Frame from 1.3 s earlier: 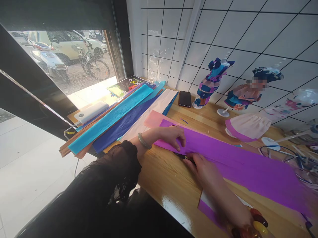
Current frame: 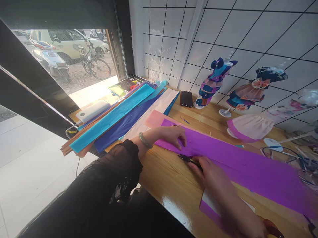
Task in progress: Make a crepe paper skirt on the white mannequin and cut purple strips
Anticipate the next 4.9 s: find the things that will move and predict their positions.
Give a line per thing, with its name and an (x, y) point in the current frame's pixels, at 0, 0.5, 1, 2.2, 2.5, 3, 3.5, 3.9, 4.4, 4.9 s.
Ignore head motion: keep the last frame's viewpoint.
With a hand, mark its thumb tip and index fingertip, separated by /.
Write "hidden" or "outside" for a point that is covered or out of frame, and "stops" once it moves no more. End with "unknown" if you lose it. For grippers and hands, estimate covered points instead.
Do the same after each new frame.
small black thread snips: (187, 159) (181, 156) (179, 154) (174, 152) (173, 152) (171, 151) (169, 150) (167, 149) (166, 148) (164, 147)
right hand: (190, 164)/(192, 161) (182, 159)/(183, 156) (181, 158)/(182, 156) (175, 154)/(176, 152) (173, 153)/(175, 152) (172, 152)/(174, 151) (171, 151)/(173, 152) (168, 151)/(171, 151) (167, 150)/(170, 151) (164, 149)/(168, 150)

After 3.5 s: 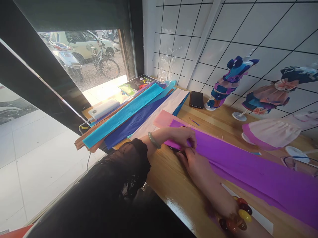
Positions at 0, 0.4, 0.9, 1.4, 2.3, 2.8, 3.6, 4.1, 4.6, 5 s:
small black thread snips: (178, 151) (175, 150) (174, 149) (172, 149) (197, 172) hidden hidden hidden hidden outside
wide purple crepe paper sheet: (232, 161) (231, 161) (231, 160) (231, 161) (237, 161) (234, 159) (230, 158) (231, 153) (227, 157) (230, 157)
left hand: (188, 149)/(194, 151) (187, 148)/(194, 151) (188, 148)/(194, 150) (190, 153)/(195, 150) (191, 152)/(195, 149) (202, 151)/(200, 142) (204, 142)/(205, 141) (199, 132)/(204, 135) (199, 138)/(200, 133) (196, 133)/(194, 134)
right hand: (180, 153)/(181, 153) (176, 152)/(179, 152) (176, 151)/(178, 153) (173, 150)/(176, 152) (194, 175)/(193, 172) unknown

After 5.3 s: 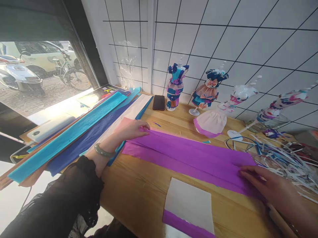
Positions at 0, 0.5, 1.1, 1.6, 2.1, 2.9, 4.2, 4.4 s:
wide purple crepe paper sheet: (184, 153) (188, 147) (188, 148) (188, 149) (188, 145) (182, 151) (184, 153) (184, 153)
left hand: (149, 133)/(150, 131) (144, 120)/(145, 119) (145, 121)/(145, 121) (143, 121)/(146, 121) (144, 118)/(143, 117) (151, 134)/(150, 133) (168, 151)/(174, 142) (166, 147)/(169, 138)
right hand: (241, 176)/(238, 172) (262, 169)/(259, 164) (259, 168)/(257, 162) (258, 168)/(255, 161) (267, 167)/(270, 159) (244, 171)/(234, 165) (211, 155)/(203, 148) (198, 145)/(191, 142)

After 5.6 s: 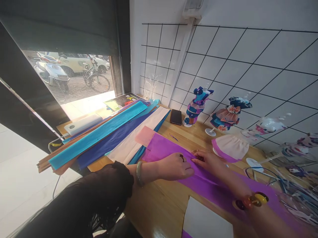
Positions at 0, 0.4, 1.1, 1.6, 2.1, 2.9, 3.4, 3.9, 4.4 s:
wide purple crepe paper sheet: (196, 165) (188, 144) (162, 139) (174, 147) stops
narrow purple crepe paper strip: (196, 183) (200, 178) (194, 171) (190, 170) (198, 180) (195, 177) (198, 181) stops
white paper piece with purple border: (207, 221) (207, 221) (207, 221) (207, 221) (207, 221) (207, 221) (203, 225) (239, 193) (257, 180)
left hand: (187, 170)/(185, 172) (188, 172)/(186, 175) (180, 164)/(178, 167) (183, 161)/(183, 162) (178, 158)/(174, 157) (173, 158)/(171, 151) (189, 180)/(190, 173) (185, 177)/(190, 181) (182, 179)/(189, 183)
right hand: (192, 159)/(195, 162) (192, 142)/(194, 145) (179, 137)/(177, 136) (237, 199)/(231, 188) (271, 218)/(261, 216) (272, 219)/(269, 217) (217, 217)/(209, 203) (261, 197)/(256, 197) (282, 190)/(284, 187)

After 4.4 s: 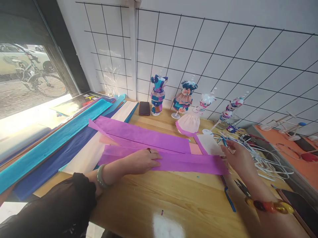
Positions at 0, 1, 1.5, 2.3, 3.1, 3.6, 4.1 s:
narrow purple crepe paper strip: (165, 161) (164, 163) (167, 170) (169, 171) (172, 173) (174, 173) (175, 171)
left hand: (152, 165)/(159, 167) (155, 167)/(155, 170) (159, 181)/(157, 177) (161, 185)/(160, 176) (160, 192)/(168, 173) (160, 202)/(172, 172) (155, 190)/(164, 165)
right hand: (221, 146)/(223, 143) (209, 162)/(204, 159) (217, 172)/(212, 167) (228, 160)/(229, 166) (191, 204)/(191, 178) (193, 201)/(192, 177) (191, 201)/(191, 178)

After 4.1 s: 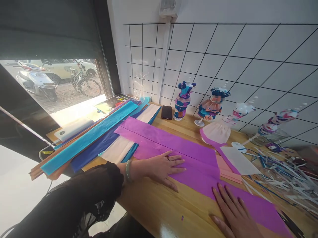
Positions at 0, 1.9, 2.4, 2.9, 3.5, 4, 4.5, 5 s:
turquoise crepe paper strip: (93, 134) (96, 133) (96, 133) (108, 118) (175, 165) (186, 181) (187, 184) (192, 200)
left hand: (176, 193)/(187, 170) (120, 122)/(116, 120) (114, 122)/(117, 124) (117, 109)/(119, 105) (170, 158)/(175, 158) (176, 170)/(180, 173) (180, 177)/(184, 176) (186, 208)/(179, 196)

